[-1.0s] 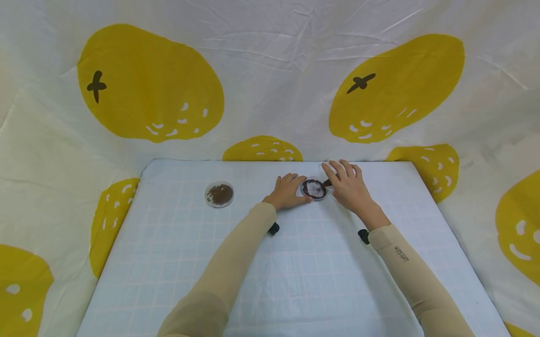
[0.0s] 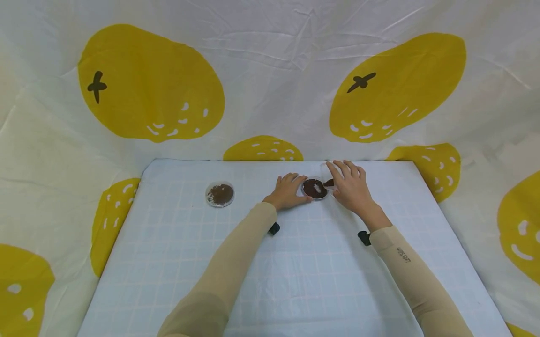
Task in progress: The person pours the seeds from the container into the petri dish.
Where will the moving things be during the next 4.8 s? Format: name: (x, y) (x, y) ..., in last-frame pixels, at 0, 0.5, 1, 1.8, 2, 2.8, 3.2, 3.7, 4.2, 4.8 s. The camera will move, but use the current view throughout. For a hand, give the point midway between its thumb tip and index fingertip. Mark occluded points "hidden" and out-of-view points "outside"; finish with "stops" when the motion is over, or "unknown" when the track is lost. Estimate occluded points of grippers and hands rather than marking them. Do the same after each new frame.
clear plastic seed container: (333, 176) (338, 176) (342, 176) (346, 178) (347, 178) (353, 183) (361, 186) (375, 191) (387, 196) (395, 199)
right hand: (333, 177) (340, 177) (345, 176) (353, 177) (355, 178) (362, 182) (373, 185) (387, 190) (397, 196) (404, 200)

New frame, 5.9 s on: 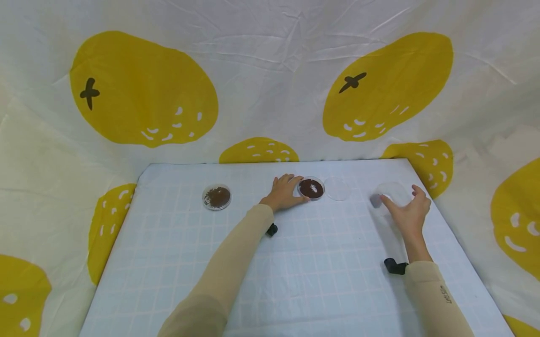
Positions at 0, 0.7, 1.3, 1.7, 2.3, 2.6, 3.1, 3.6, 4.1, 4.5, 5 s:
right hand: (401, 191) (383, 180) (354, 182) (345, 187) stops

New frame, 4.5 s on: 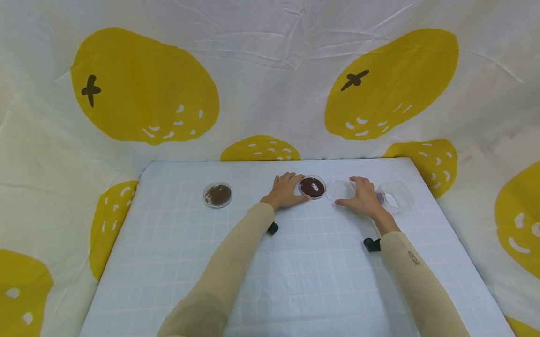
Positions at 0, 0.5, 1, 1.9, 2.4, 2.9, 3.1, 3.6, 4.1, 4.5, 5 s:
clear petri dish lid: (341, 190) (340, 190) (340, 187) (329, 183) (324, 182) (319, 182) (317, 181) (313, 182) (311, 183) stops
right hand: (344, 190) (343, 188) (338, 184) (325, 180) (321, 180) (316, 181) (315, 182) (312, 182) (308, 183) stops

